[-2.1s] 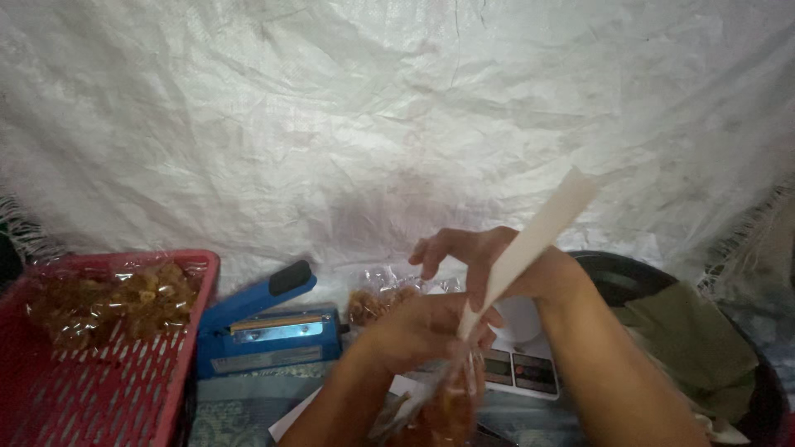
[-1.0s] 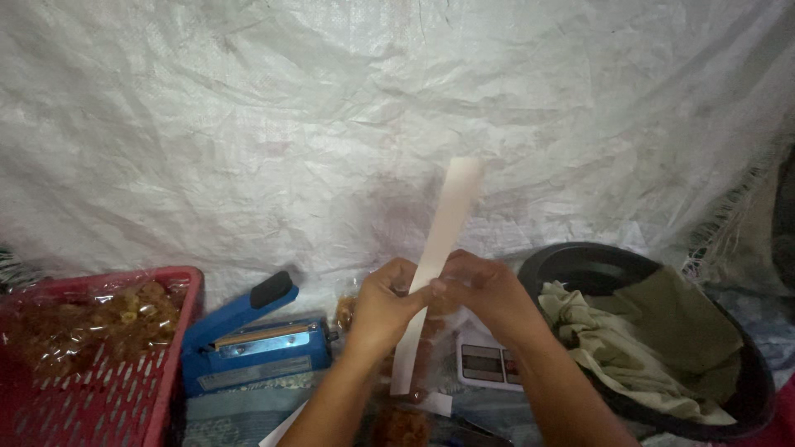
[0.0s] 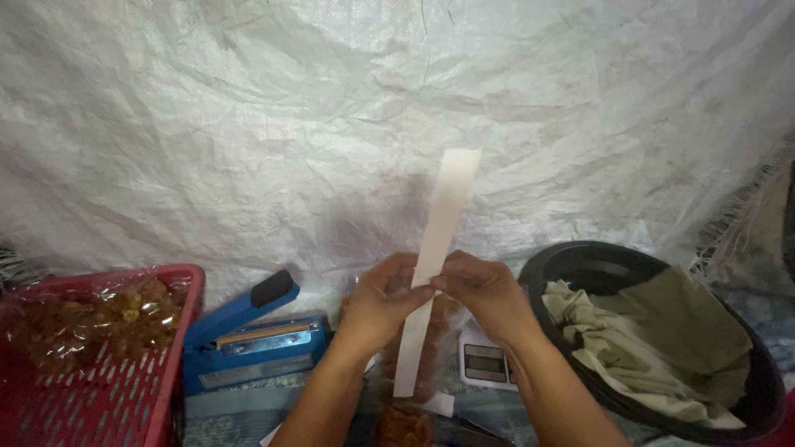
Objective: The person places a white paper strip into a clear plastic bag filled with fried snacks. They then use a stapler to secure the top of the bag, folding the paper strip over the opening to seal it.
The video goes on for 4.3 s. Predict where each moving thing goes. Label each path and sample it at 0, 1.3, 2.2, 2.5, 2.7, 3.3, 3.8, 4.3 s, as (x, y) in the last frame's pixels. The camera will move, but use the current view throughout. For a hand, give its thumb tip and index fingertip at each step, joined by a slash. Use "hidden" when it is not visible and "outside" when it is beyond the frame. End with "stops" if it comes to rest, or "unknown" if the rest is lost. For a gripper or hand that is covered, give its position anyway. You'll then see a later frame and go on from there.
long paper strip with snack bags attached: (424, 292) (421, 289) (422, 289) (424, 292) (426, 296) (431, 305) (432, 315) (433, 308)
left hand: (430, 289)/(430, 270) (429, 287)/(430, 269) (433, 281)/(432, 264) (433, 281)/(432, 272) (435, 285)/(436, 278) (445, 290)/(440, 290) (447, 297)/(450, 290) (445, 295)/(448, 296)
right hand: (437, 281)/(431, 280) (440, 281)/(432, 280) (445, 271)/(439, 270) (450, 259)/(447, 250) (449, 267)/(441, 260) (456, 280)/(451, 267) (459, 289)/(452, 273) (460, 289)/(447, 271)

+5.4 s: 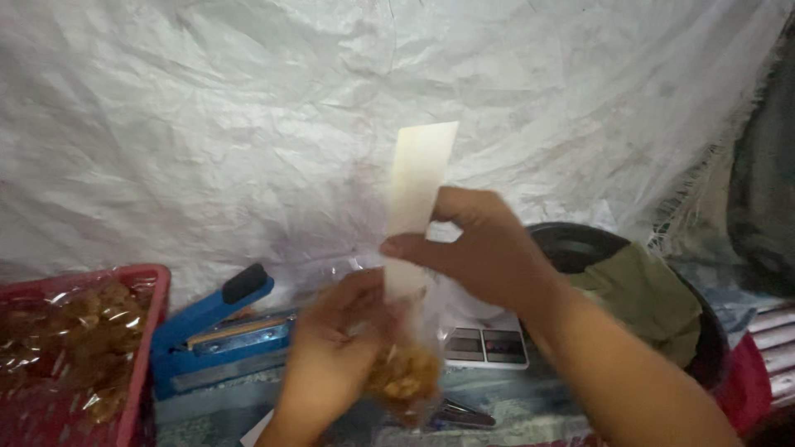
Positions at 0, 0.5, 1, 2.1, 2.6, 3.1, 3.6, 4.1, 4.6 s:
long paper strip with snack bags attached: (407, 286) (335, 279) (352, 267) (377, 298) (388, 300) stops
small clear bag of fried snacks: hidden (384, 288) (384, 288) (457, 250) (375, 279) (381, 286) (388, 293) stops
left hand: (397, 316)/(396, 285) (333, 289)/(329, 279) (350, 280)/(348, 271) (369, 253)/(370, 250) (339, 237)/(373, 249) (353, 246)/(372, 251) (378, 254)/(382, 248) (374, 248)/(375, 249) (376, 251)/(373, 253)
right hand: (397, 250)/(395, 232) (409, 275)/(407, 272) (400, 260)/(403, 258) (464, 211)/(458, 209) (390, 243)/(397, 248) (395, 246)/(391, 239) (400, 248)/(396, 246) (439, 288)/(437, 294) (450, 427)/(441, 383)

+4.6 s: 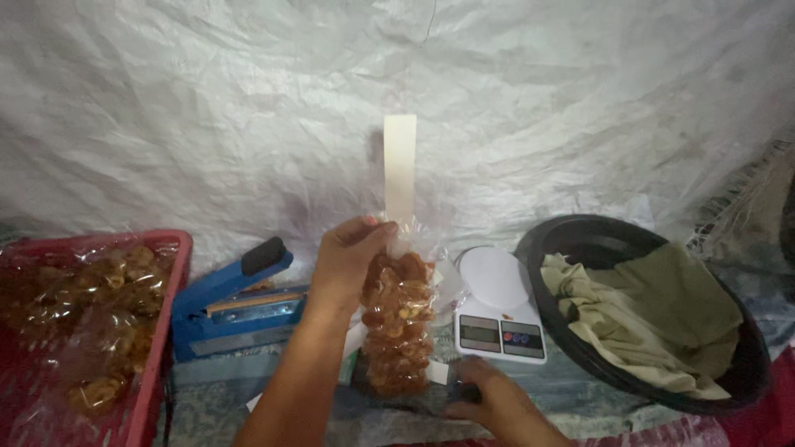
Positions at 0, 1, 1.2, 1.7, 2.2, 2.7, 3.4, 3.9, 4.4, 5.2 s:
long paper strip with snack bags attached: (399, 276) (414, 289) (414, 290) (415, 293) (416, 293) (425, 304) (429, 309) (427, 310) (435, 308) (416, 301)
small clear bag of fried snacks: (400, 271) (410, 294) (413, 296) (414, 300) (412, 301) (425, 311) (428, 320) (427, 321) (437, 325) (412, 312)
small blue and metal stapler: (462, 396) (450, 240) (449, 243) (451, 250) (456, 251) (456, 261) (462, 267) (463, 267) (476, 271) (461, 398)
left hand: (390, 229)/(387, 231) (415, 247)/(415, 237) (417, 249)/(415, 238) (418, 253)/(417, 240) (418, 252)/(421, 233) (426, 269)/(434, 239) (430, 279)/(442, 247) (434, 277)/(436, 231) (447, 286)/(459, 243) (420, 260)/(418, 244)
right hand: (457, 413)/(451, 367) (427, 256)/(432, 228) (429, 258)/(433, 241) (432, 264)/(432, 241) (434, 268)/(436, 237) (434, 281)/(443, 263) (437, 283)/(448, 268) (443, 289)/(447, 254) (457, 291)/(456, 258) (459, 331)/(456, 310)

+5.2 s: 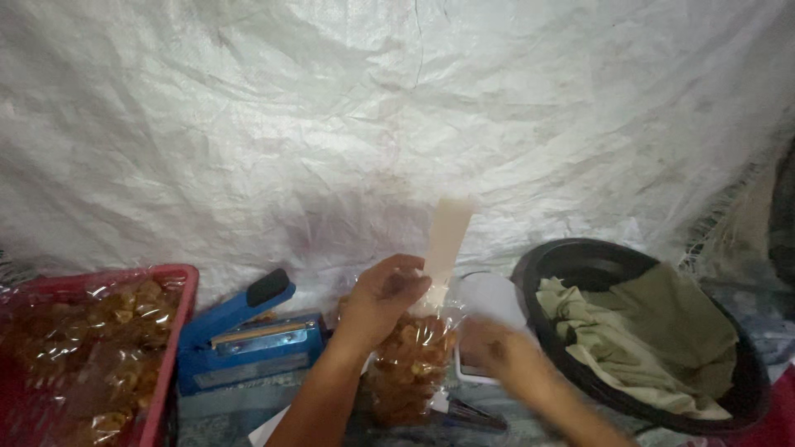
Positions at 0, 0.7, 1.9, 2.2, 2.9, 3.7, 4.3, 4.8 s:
long paper strip with snack bags attached: (422, 323) (444, 326) (419, 303) (418, 310) (424, 309) (432, 315) (439, 322) (437, 324)
small clear bag of fried snacks: (421, 333) (458, 342) hidden hidden hidden hidden hidden hidden
left hand: (425, 283)/(423, 268) (417, 296)/(445, 285) (437, 278)/(423, 271) (438, 282)/(428, 274) (433, 285)/(433, 266) (445, 293)/(447, 288) (456, 304)/(461, 297) (451, 301)/(454, 291)
right hand: (464, 353)/(460, 331) (452, 320)/(452, 307) (438, 280)/(430, 266) (444, 279)/(437, 272) (448, 280)/(441, 272) (457, 272)/(449, 267) (472, 295)/(460, 286) (467, 292)/(457, 280)

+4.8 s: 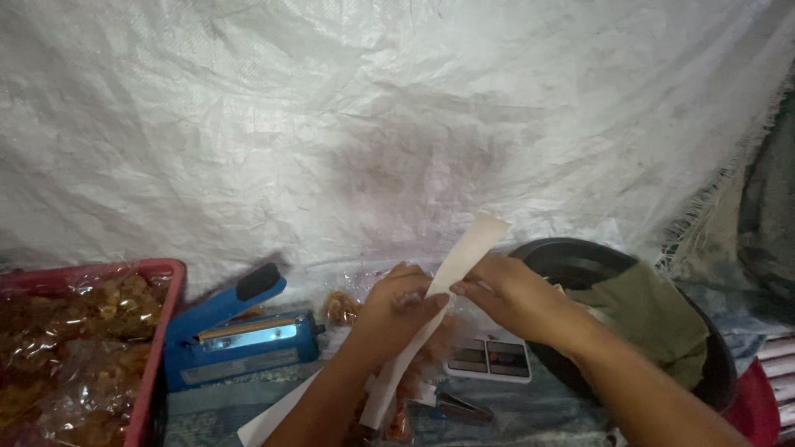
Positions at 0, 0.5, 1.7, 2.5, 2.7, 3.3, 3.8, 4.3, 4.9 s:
long paper strip with snack bags attached: (429, 323) (425, 323) (374, 233) (377, 291) (374, 290) (390, 325) (388, 334) (394, 344) (387, 355)
small clear bag of fried snacks: hidden hidden (385, 283) (380, 313) (376, 310) (384, 358) (377, 377) (386, 392) (381, 398)
short white paper strip: (424, 394) (424, 394) (424, 394) (423, 393) (422, 393) (529, 172) (435, 202) (417, 212) (402, 219)
left hand: (442, 300)/(445, 291) (442, 295)/(444, 293) (367, 200)/(372, 193) (375, 249)/(378, 233) (370, 240)/(377, 234) (399, 266)/(406, 251) (402, 271)/(398, 250) (406, 267)/(409, 252) (389, 267)/(393, 264)
right hand: (457, 291)/(448, 280) (455, 288)/(448, 274) (437, 267)/(431, 274) (408, 403)/(404, 372) (417, 402)/(411, 370) (465, 174)/(463, 172) (418, 230)/(413, 193) (417, 240)/(419, 224) (446, 327)/(447, 323)

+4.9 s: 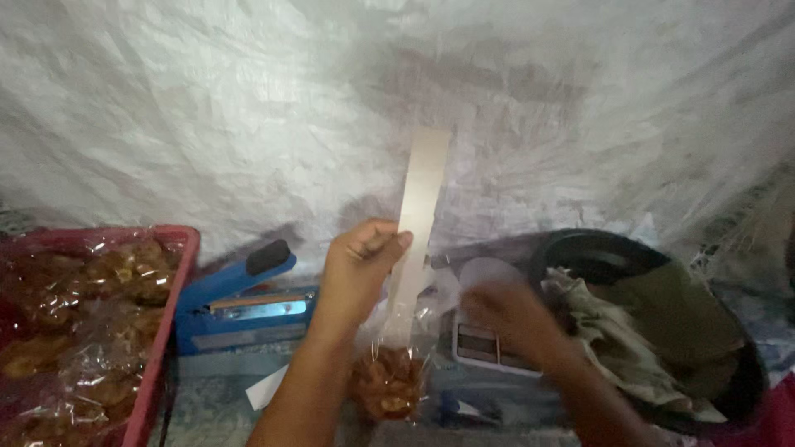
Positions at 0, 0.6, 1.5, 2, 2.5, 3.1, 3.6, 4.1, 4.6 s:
short white paper strip: (425, 184) (421, 169) (464, 179) (465, 177) (463, 176) (482, 193) (482, 208) (484, 191) (510, 197)
small blue and metal stapler: (470, 413) (470, 400) (472, 233) (461, 311) (474, 226) (483, 237) (482, 243) (488, 244) (482, 249)
left hand: (407, 237)/(412, 235) (402, 228)/(407, 228) (421, 241)/(428, 241) (427, 240)/(432, 239) (423, 240)/(430, 237) (427, 244)/(435, 244) (430, 249)/(435, 246) (426, 249)/(428, 231) (439, 257)/(432, 242)
right hand: (464, 304)/(464, 299) (461, 401)/(458, 383) (460, 264)/(452, 221) (437, 267)/(425, 279) (454, 250)/(440, 218) (453, 266)/(444, 239) (451, 265)/(451, 240) (451, 269)/(446, 223) (452, 275)/(442, 241)

